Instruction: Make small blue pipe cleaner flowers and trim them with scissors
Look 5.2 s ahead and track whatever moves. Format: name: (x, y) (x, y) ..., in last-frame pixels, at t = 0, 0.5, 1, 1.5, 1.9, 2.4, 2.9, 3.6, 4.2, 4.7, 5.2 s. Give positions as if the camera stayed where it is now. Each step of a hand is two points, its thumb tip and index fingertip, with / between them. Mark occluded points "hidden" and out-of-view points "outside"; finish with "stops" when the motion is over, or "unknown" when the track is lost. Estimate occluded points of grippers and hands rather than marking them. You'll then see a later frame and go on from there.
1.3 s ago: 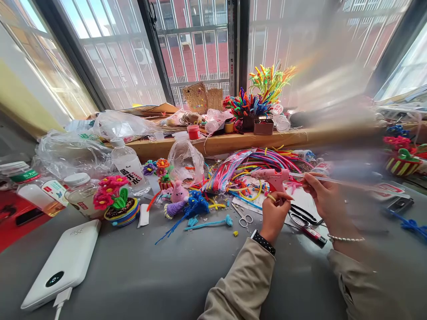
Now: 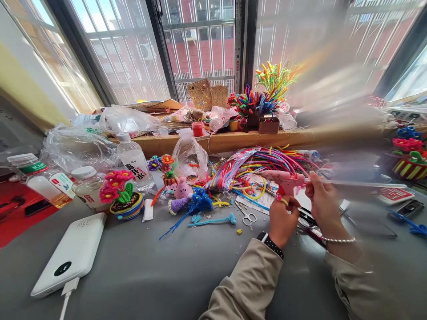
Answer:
translucent glue stick: (344, 183) (345, 175) (347, 171) (340, 181) (344, 177) (346, 179) (340, 186) (343, 177) (338, 181) (341, 170) (349, 173)
right hand: (312, 173)/(311, 187) (305, 171)/(313, 188) (308, 174)/(318, 189) (305, 176)/(303, 176) (310, 174)/(309, 180) (306, 175)/(307, 184) (304, 176)/(306, 182) (309, 174)/(305, 181) (301, 175)/(301, 180) (303, 175)/(307, 182) (309, 173)/(308, 182)

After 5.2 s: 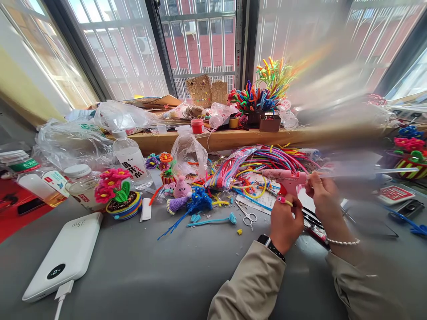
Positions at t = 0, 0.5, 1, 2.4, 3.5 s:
pink hot glue gun: (290, 179) (287, 180) (293, 173) (306, 173) (307, 180)
translucent glue stick: (354, 173) (346, 183) (341, 176) (291, 244) (306, 256)
left hand: (296, 209)/(302, 208) (296, 207)/(300, 207) (298, 205)/(304, 202) (306, 199)/(302, 200) (314, 204)/(317, 208)
right hand: (312, 173)/(310, 182) (308, 174)/(297, 180) (294, 180)/(294, 187) (304, 181)/(312, 175) (306, 185)/(307, 185)

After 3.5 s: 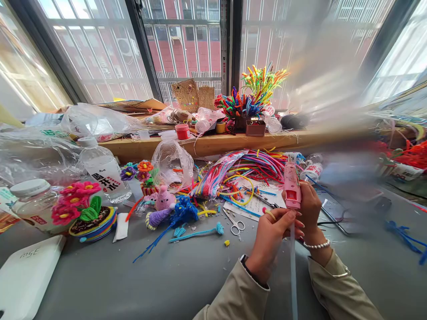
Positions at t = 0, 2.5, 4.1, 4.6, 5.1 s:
pink hot glue gun: (292, 186) (313, 187) hidden hidden hidden
translucent glue stick: (293, 267) (372, 177) hidden hidden hidden
left hand: (298, 212)/(301, 215) (209, 191)/(213, 192) (211, 200)/(211, 196) stops
right hand: (291, 191)/(291, 190) (307, 186)/(318, 200) unknown

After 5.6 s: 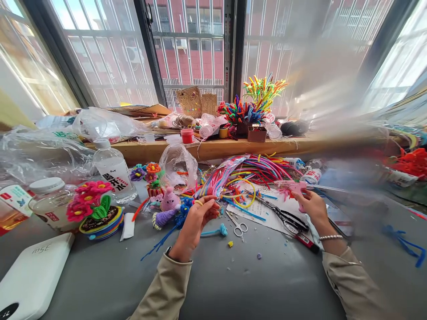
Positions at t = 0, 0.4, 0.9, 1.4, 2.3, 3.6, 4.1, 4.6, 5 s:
pink hot glue gun: (295, 190) (292, 192) (289, 196) (288, 197) (288, 197) (286, 193) (283, 192) (278, 189) (269, 197)
translucent glue stick: (330, 189) (324, 192) (318, 197) (318, 201) (317, 211) (318, 197) (315, 187) (309, 171) (304, 169)
light blue pipe cleaner flower with stem: (216, 231) (216, 231) (216, 231) (218, 231) (223, 229) (227, 218) (227, 214) (226, 212) (229, 213)
left hand: (216, 201)/(215, 198) (216, 200)/(216, 199) (215, 200)/(215, 199) (219, 228)/(218, 221) (221, 232)/(222, 232) (222, 221)/(223, 221) (221, 217)/(222, 216) (221, 214)/(223, 212) (224, 216)/(226, 214)
right hand: (292, 192)/(299, 192) (290, 191)/(294, 195) (295, 195)/(295, 196) (295, 191)/(292, 192) (234, 242)/(232, 244) (288, 195)/(290, 202) unknown

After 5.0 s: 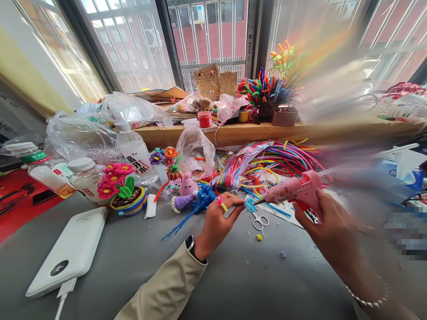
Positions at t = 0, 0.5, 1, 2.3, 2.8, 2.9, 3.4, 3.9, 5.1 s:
pink hot glue gun: (302, 191) (301, 191) (302, 192) (302, 195) (303, 196) (302, 196) (304, 196) (305, 197) (302, 201)
translucent glue stick: (367, 158) (364, 164) (369, 164) (374, 167) (371, 173) (371, 174) (376, 174) (375, 175) (376, 186)
right hand: (296, 204)/(310, 189) (296, 206)/(306, 195) (298, 207)/(306, 202) (300, 208)/(309, 200) (300, 210)/(307, 204) (300, 211)/(307, 205) (301, 208)/(309, 208) (302, 209)/(310, 211) (297, 211)/(312, 194)

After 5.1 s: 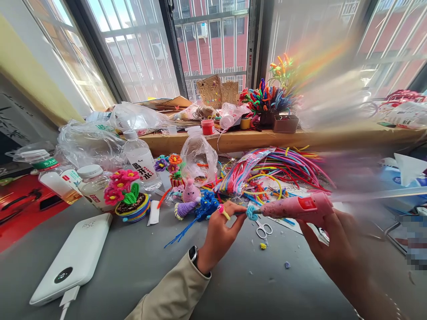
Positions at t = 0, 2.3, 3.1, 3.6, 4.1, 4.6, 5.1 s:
pink hot glue gun: (306, 208) (342, 193) (337, 201) (334, 207) stops
translucent glue stick: (377, 195) (415, 196) (398, 218) stops
light blue pipe cleaner flower with stem: (251, 213) (177, 174) (208, 186) (217, 190) (248, 193) (244, 198) (246, 201)
small yellow pipe cleaner ball: (263, 246) (263, 246) (263, 246) (263, 246) (263, 246) (246, 244) hidden
left hand: (246, 215)/(248, 214) (184, 180)/(186, 177) (212, 193)/(212, 189) (218, 197)/(219, 193) (245, 199)/(245, 198) (243, 203)/(242, 200) (244, 205)/(244, 203)
right hand: (301, 218)/(315, 201) (336, 201)/(348, 208) (300, 205)/(300, 205) (265, 244)/(263, 248) (267, 218)/(266, 222) (252, 241)/(248, 242) (259, 232)/(262, 235)

